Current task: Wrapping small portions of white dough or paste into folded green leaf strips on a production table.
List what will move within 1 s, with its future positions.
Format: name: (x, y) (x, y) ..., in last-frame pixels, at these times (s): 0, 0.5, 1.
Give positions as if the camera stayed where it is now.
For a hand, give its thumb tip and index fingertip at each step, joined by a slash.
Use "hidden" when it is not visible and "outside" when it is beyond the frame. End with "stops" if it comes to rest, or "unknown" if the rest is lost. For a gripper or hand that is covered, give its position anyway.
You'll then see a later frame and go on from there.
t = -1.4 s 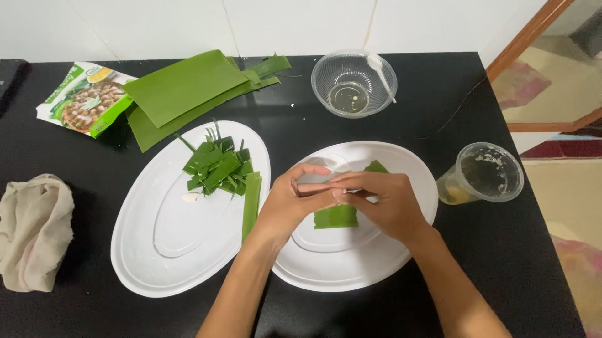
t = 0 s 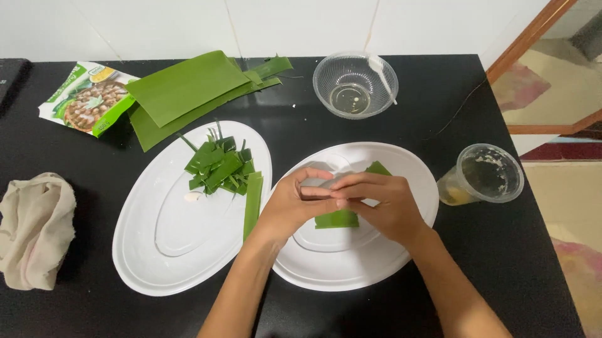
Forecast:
left hand: (343, 205)/(331, 179) (340, 195)/(332, 181) (338, 191)/(333, 178)
right hand: (336, 201)/(333, 195) (344, 187)/(339, 184) (345, 194)/(338, 183)

